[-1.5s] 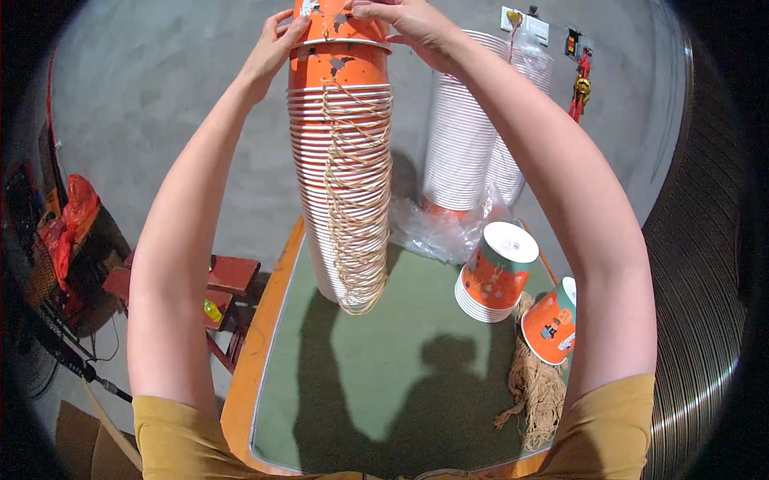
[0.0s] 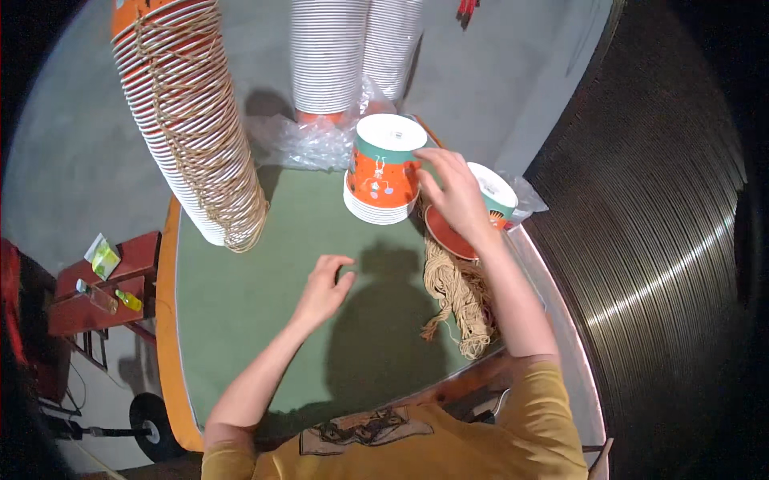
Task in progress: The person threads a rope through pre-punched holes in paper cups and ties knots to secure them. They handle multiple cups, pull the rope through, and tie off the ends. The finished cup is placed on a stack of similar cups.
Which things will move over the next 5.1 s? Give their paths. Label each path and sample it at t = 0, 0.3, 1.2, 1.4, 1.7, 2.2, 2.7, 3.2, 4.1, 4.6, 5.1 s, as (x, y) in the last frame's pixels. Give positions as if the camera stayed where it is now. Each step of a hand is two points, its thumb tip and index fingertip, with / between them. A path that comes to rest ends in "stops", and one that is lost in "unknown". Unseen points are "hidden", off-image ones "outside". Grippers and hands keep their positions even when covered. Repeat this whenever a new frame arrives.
left hand: (338, 278)/(337, 265) (358, 273)/(354, 254) (372, 237)/(357, 204) (371, 233)/(360, 201) (369, 232)/(358, 198) (355, 226)/(347, 197) (343, 311)/(349, 322) (298, 475)/(289, 469) (293, 452)/(292, 448) (293, 448)/(292, 443) (304, 463)/(301, 458)
right hand: (424, 174)/(422, 157) (397, 158)/(400, 146) (395, 148)/(401, 142) (398, 145)/(404, 140) (396, 139)/(401, 133) (574, 209)/(568, 194) (552, 352)/(546, 351) (399, 405)/(392, 400) stops

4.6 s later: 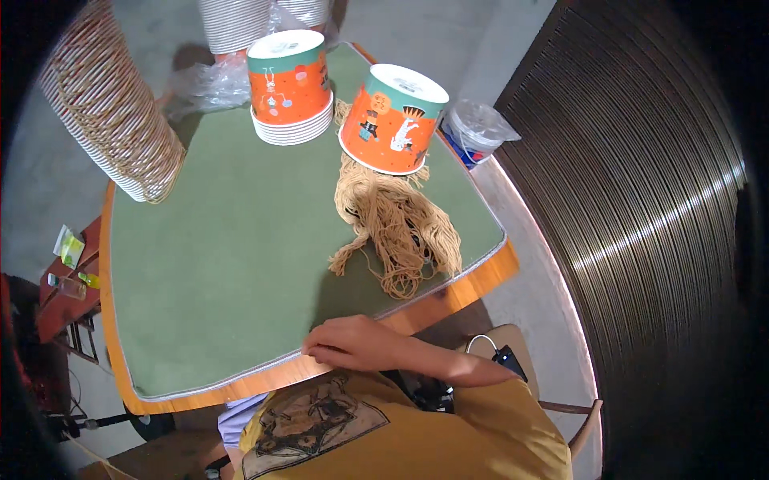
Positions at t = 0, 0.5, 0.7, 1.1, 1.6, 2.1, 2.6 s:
left hand: (243, 408)/(245, 403) (260, 425)/(259, 419) (259, 424)/(259, 419) (258, 430)/(257, 424) (271, 387)/(285, 375) (275, 286)/(300, 280) (351, 292)/(369, 309)
right hand: (312, 355)/(311, 348) (314, 354)/(310, 347) (316, 354)/(310, 347) (434, 282)/(434, 269) (447, 259)/(450, 237) (451, 268)/(460, 243) (489, 299)/(492, 293)

